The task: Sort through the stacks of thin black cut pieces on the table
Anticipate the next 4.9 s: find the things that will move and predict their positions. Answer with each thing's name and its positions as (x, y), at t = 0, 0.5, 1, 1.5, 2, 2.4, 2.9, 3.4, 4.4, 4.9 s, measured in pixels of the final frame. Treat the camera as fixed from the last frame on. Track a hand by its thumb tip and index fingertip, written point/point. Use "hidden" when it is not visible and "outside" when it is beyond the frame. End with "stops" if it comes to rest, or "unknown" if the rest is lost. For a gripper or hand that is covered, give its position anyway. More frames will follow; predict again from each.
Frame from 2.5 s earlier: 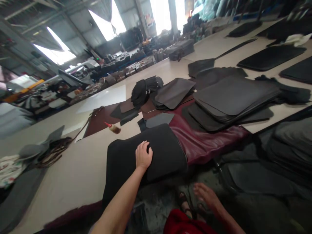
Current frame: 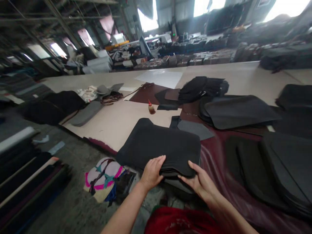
stack of black cut sheets: (162, 149) (157, 144) (159, 143) (161, 148) (162, 149) (163, 148) (163, 148) stops
left hand: (161, 172)/(165, 156) (161, 160)/(161, 137) (160, 157)/(158, 134) (154, 160)/(159, 146) (154, 158)/(161, 142) (156, 156)/(163, 143) (153, 158)/(166, 146) (155, 157)/(164, 148) (156, 156)/(164, 148) (158, 155)/(164, 147)
right hand: (188, 162)/(184, 161) (190, 148)/(190, 150) (178, 149)/(182, 127) (194, 141)/(185, 134) (192, 147)/(187, 143) (191, 147)/(186, 144) (187, 137)/(185, 144) (192, 145)/(188, 145) (192, 142)/(188, 145) (190, 139)/(190, 145)

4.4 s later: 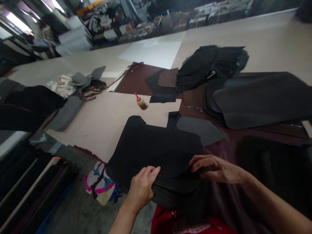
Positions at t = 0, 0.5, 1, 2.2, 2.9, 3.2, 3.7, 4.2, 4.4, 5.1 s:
stack of black cut sheets: (158, 157) (158, 156) (159, 149) stops
left hand: (150, 181)/(160, 168) (152, 179)/(160, 166) (156, 174)/(160, 152) (156, 171)/(162, 154) (158, 171)/(162, 155) stops
right hand: (200, 176)/(193, 176) (196, 169)/(196, 174) (190, 149)/(186, 154) (194, 163)/(188, 164) (189, 154)/(192, 157) (191, 155)/(188, 158) (192, 162)/(187, 165) (188, 154)/(184, 157) (192, 162)/(185, 164) (191, 159)/(187, 165)

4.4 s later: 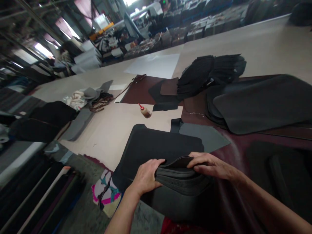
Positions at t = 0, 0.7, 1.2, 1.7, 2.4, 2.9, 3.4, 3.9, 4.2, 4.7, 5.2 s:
right hand: (193, 168)/(188, 171) (193, 166)/(190, 172) (189, 157)/(187, 154) (189, 160)/(185, 160) (189, 160)/(191, 166) (192, 163)/(187, 167) (193, 166)/(190, 171) (190, 161)/(190, 162) (193, 166)/(187, 168) (193, 167)/(191, 172) (192, 162)/(187, 160)

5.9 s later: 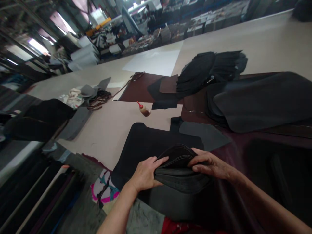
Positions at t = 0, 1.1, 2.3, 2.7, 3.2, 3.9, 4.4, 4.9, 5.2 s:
left hand: (164, 181)/(167, 157) (164, 181)/(167, 157) (164, 181)/(167, 157) (159, 180)/(155, 163) (155, 173)/(157, 160) (159, 170)/(158, 162) stops
right hand: (193, 170)/(189, 171) (190, 163)/(190, 166) (191, 165)/(186, 166) (192, 165)/(188, 170) (192, 165)/(186, 166) (193, 174)/(187, 171) (193, 171)/(189, 172) (191, 166)/(190, 170) (191, 164)/(189, 166)

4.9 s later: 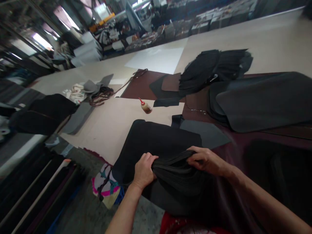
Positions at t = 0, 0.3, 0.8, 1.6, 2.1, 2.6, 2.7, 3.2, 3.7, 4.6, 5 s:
right hand: (191, 163)/(190, 166) (190, 161)/(189, 163) (192, 166)/(187, 167) (192, 161)/(191, 165) (193, 168)/(188, 170) (192, 162)/(189, 166) (192, 163)/(191, 168) (193, 168)/(189, 170) (191, 162)/(188, 165) (192, 169)/(188, 169) (192, 165)/(188, 167)

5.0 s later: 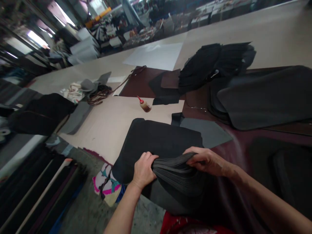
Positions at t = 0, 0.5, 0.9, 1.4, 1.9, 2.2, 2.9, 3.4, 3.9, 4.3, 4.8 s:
stack of black cut sheets: (160, 152) (160, 152) (160, 152) (160, 152) (161, 152) (160, 152) (160, 153) (160, 148) (161, 138) stops
left hand: (158, 166)/(158, 159) (157, 165)/(158, 158) (157, 165)/(158, 158) (157, 166)/(158, 158) (158, 165)/(158, 158) (158, 166)/(158, 159) (153, 172)/(156, 158) (154, 167)/(159, 153) (161, 156)/(160, 143) stops
right hand: (192, 165)/(189, 167) (193, 166)/(189, 169) (192, 170)/(188, 170) (192, 168)/(188, 169) (193, 167)/(189, 170) (192, 168)/(188, 170) (189, 165)/(187, 168) (187, 153)/(185, 157) (182, 142)/(181, 146) (184, 148)/(182, 149) (186, 152)/(183, 153)

